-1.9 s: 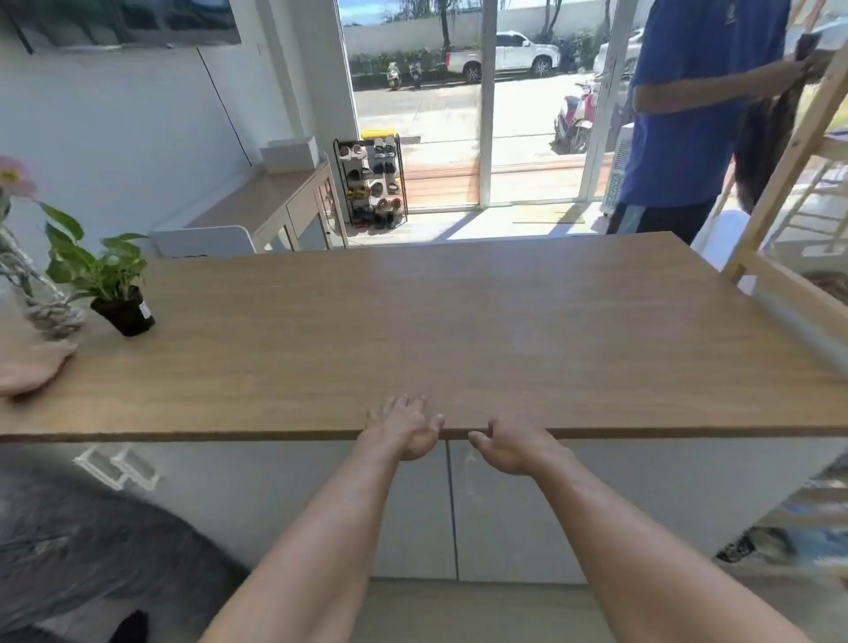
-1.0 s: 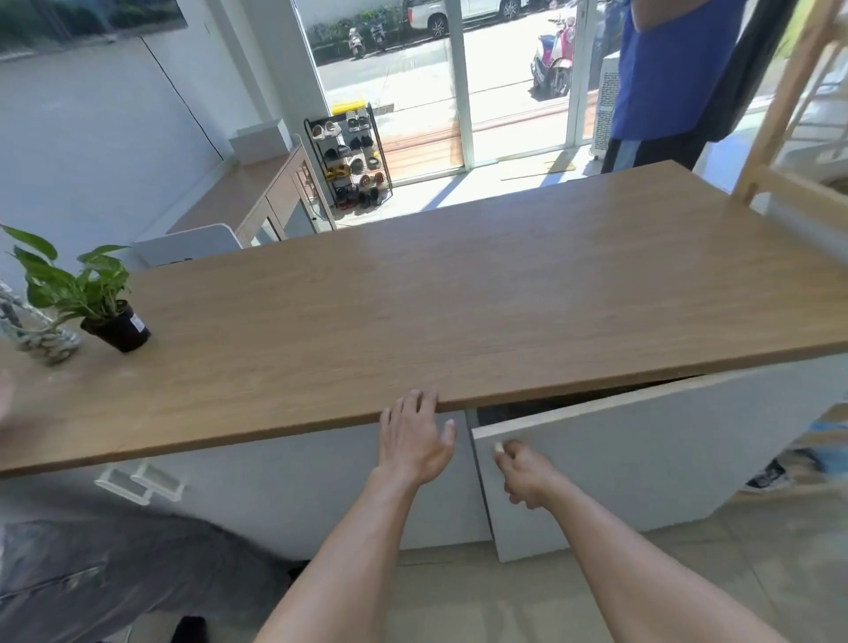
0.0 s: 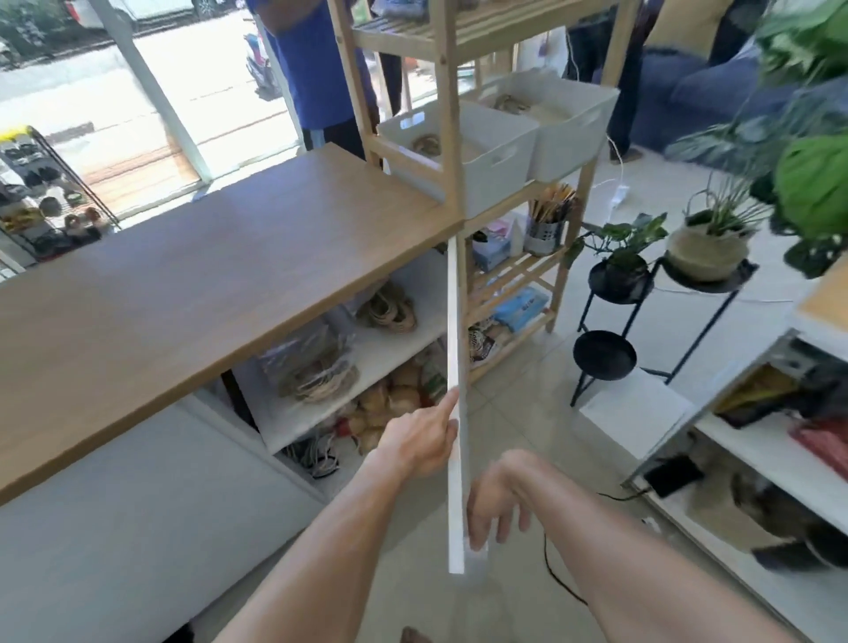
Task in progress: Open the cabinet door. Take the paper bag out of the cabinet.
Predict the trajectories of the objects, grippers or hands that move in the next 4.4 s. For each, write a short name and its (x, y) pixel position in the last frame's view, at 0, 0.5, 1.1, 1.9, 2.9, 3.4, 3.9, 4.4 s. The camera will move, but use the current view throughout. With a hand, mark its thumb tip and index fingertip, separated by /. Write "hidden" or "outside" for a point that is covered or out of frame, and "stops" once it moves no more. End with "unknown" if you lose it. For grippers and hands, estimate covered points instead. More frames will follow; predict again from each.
white cabinet door: (457, 398) (536, 430) (542, 360) (556, 352) (492, 299) stops
stack of small brown paper bags: (382, 305) (382, 305) (382, 305) (382, 305) (382, 305) (392, 314) (403, 322) (415, 339)
clear plastic wrapper with small paper bags: (371, 298) (371, 298) (371, 298) (371, 298) (371, 298) (386, 306) (401, 314) (404, 320)
left hand: (455, 415)/(456, 379) (591, 397)/(573, 362) (630, 369)/(639, 328) (638, 342)/(660, 306) (378, 310)/(373, 325) unknown
right hand: (477, 545)/(472, 532) (674, 495)/(641, 487) (727, 424)/(727, 393) (716, 363)/(745, 340) (427, 284)/(437, 275) unknown

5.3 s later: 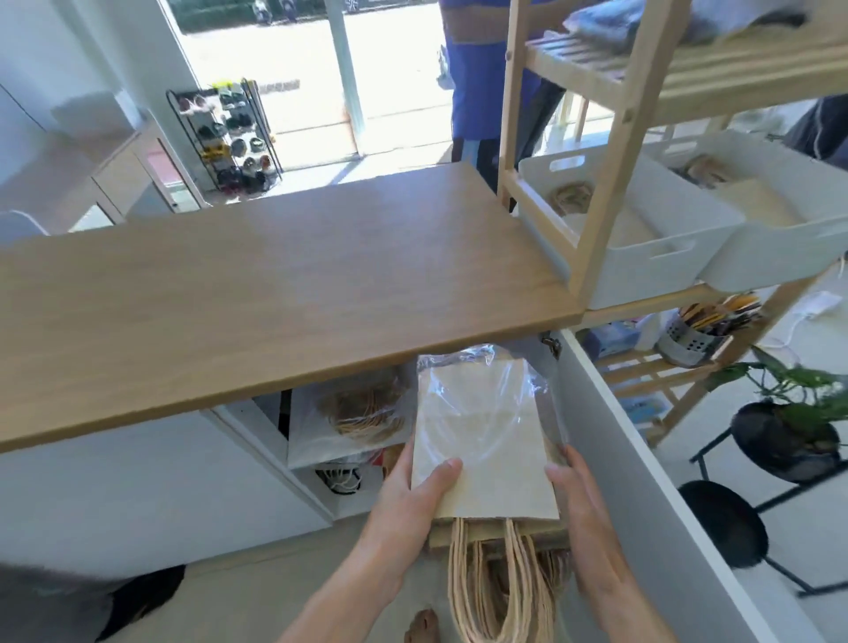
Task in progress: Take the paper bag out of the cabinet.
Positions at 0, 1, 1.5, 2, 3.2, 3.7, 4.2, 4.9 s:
stack of small brown paper bags: (484, 451) (422, 247) (420, 254) stops
clear plastic wrapper with small paper bags: (484, 411) (426, 233) stops
plastic-wrapped pack of large paper bags: (358, 408) (358, 408) (358, 408) (358, 408) (372, 406) (362, 432) (371, 441) (409, 496)
left hand: (457, 459)/(447, 434) (390, 226)/(396, 240) (342, 260)/(367, 272) (380, 421)/(384, 423) (327, 388)/(327, 395) (329, 411)/(322, 421) (340, 437)/(329, 435) (367, 504)/(356, 478)
right hand: (544, 470)/(548, 430) (447, 211)/(461, 224) (474, 234)/(479, 240) (486, 370)/(494, 368) (373, 374)/(384, 377) (370, 403)/(390, 414) (391, 430)/(403, 436) (445, 511)/(467, 516)

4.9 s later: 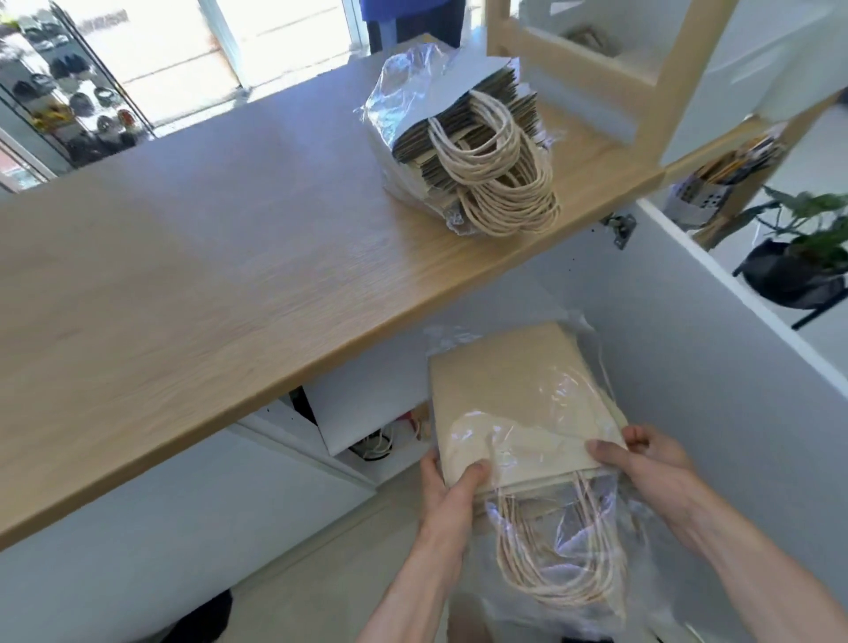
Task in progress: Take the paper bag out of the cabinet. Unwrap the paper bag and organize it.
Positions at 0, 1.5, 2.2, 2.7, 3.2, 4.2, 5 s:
stack of small brown paper bags: (453, 133) (453, 133) (453, 133) (453, 133) (442, 138) (444, 149) (526, 80)
clear plastic wrapper with small paper bags: (424, 106) (424, 106) (424, 106) (424, 106) (419, 122) (418, 90) (407, 122)
plastic-wrapped pack of large paper bags: (530, 444) (245, 370) (244, 243) (244, 234) stops
left hand: (490, 469)/(454, 445) (133, 422)/(132, 410) (200, 257)/(191, 275) (180, 131)/(155, 116) (402, 121)/(410, 142) (374, 102)/(378, 148) (396, 118)/(394, 132)
right hand: (583, 446)/(617, 444) (318, 309)/(369, 297) (281, 199)/(312, 220) outside (480, 45)/(495, 104) (446, 75)/(449, 120) (582, 7)/(542, 64)

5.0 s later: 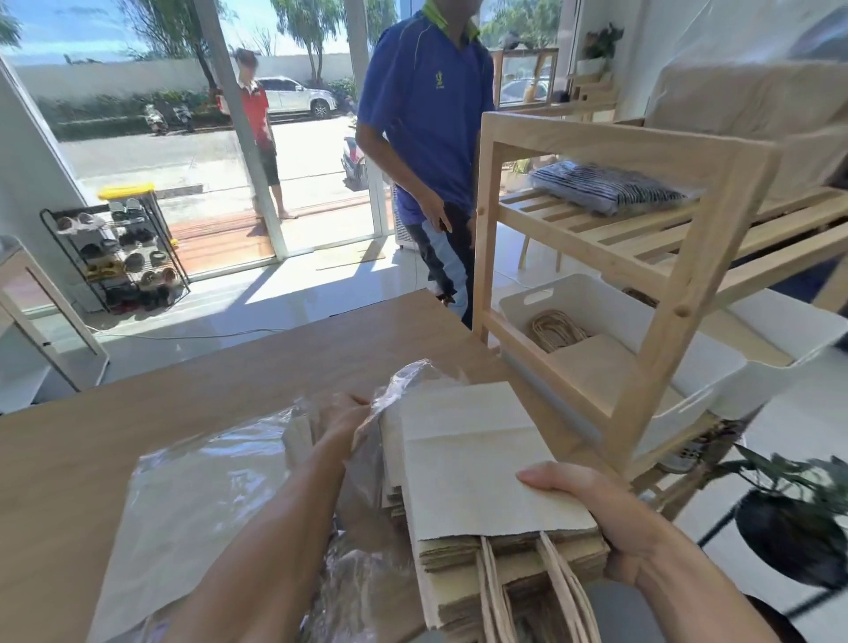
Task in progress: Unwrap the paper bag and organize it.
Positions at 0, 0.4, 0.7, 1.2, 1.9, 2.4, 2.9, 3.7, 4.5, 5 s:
stack of small brown paper bags: (488, 477) (499, 437) (372, 401) (239, 440) (228, 446) (185, 458) (180, 467) (179, 471) (187, 475) (195, 468)
clear plastic wrapper with small paper bags: (391, 431) (427, 425) stops
left hand: (384, 410)/(381, 423) (345, 367)/(349, 375) (239, 351)/(268, 362) (181, 470)/(164, 436) (169, 465)/(175, 440) (175, 429)/(129, 395) (197, 434)/(183, 391) (176, 443)/(177, 393) (177, 447)/(169, 398) (179, 440)/(172, 395)
right hand: (525, 495)/(496, 505) (577, 497)/(513, 467) (392, 416)/(379, 415) (210, 447)/(268, 425) (209, 387)/(229, 415) (194, 405)/(192, 423) (205, 402)/(178, 406) (179, 404)/(196, 416) (179, 403)/(210, 414) (212, 394)/(186, 399)

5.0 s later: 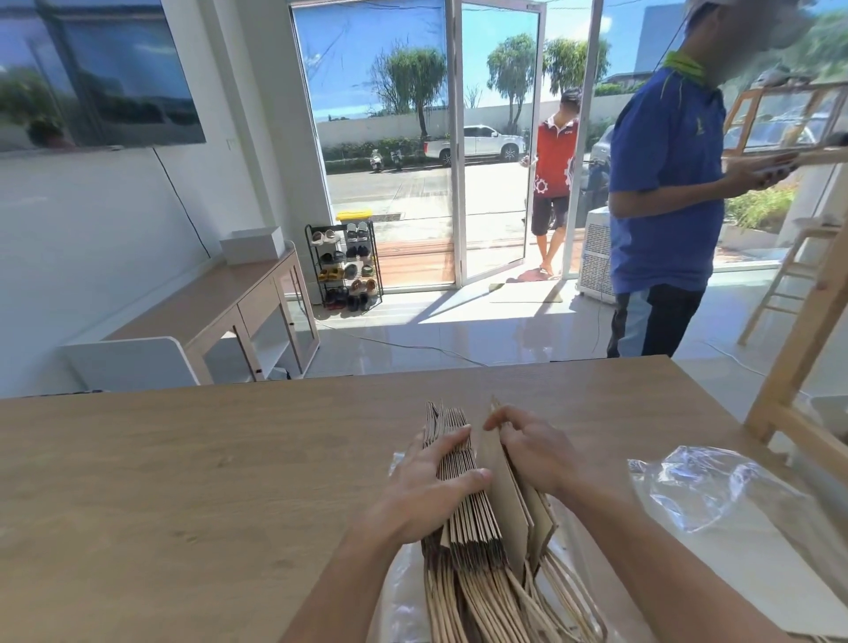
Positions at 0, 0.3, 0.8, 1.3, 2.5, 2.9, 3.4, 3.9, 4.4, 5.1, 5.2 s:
left hand: (490, 470)/(474, 420) (482, 461)/(481, 416) (480, 466)/(471, 419) (484, 468)/(473, 418) (460, 462)/(462, 417) (464, 465)/(463, 417) (457, 462)/(460, 415) (456, 463)/(453, 415) (450, 462)/(453, 417) stops
right hand: (502, 428)/(479, 426) (477, 434)/(491, 438) (493, 432)/(474, 430) (479, 437)/(486, 440) (477, 437)/(466, 451) (460, 447)/(477, 452) (466, 440)/(469, 448) (478, 442)/(460, 427) (461, 446)/(465, 446) (462, 443)/(456, 436) (470, 441)/(454, 425)

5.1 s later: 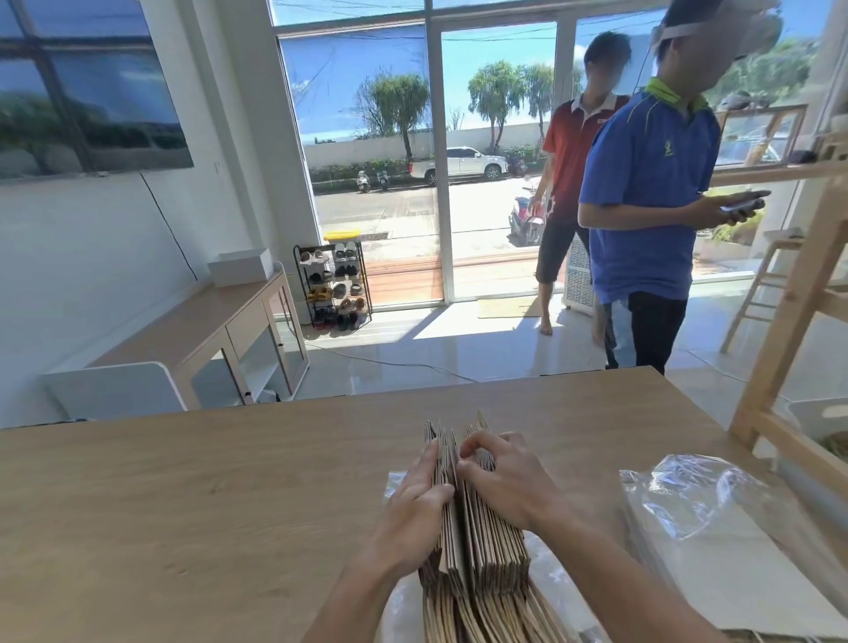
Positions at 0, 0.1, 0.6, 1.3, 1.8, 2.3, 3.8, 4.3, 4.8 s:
right hand: (458, 459)/(452, 452) (466, 457)/(449, 441) (462, 457)/(451, 444) (465, 457)/(447, 449) (455, 461)/(449, 446) (446, 465)/(453, 459) (432, 467)/(449, 455) (448, 461)/(437, 444) (424, 475)/(441, 450)

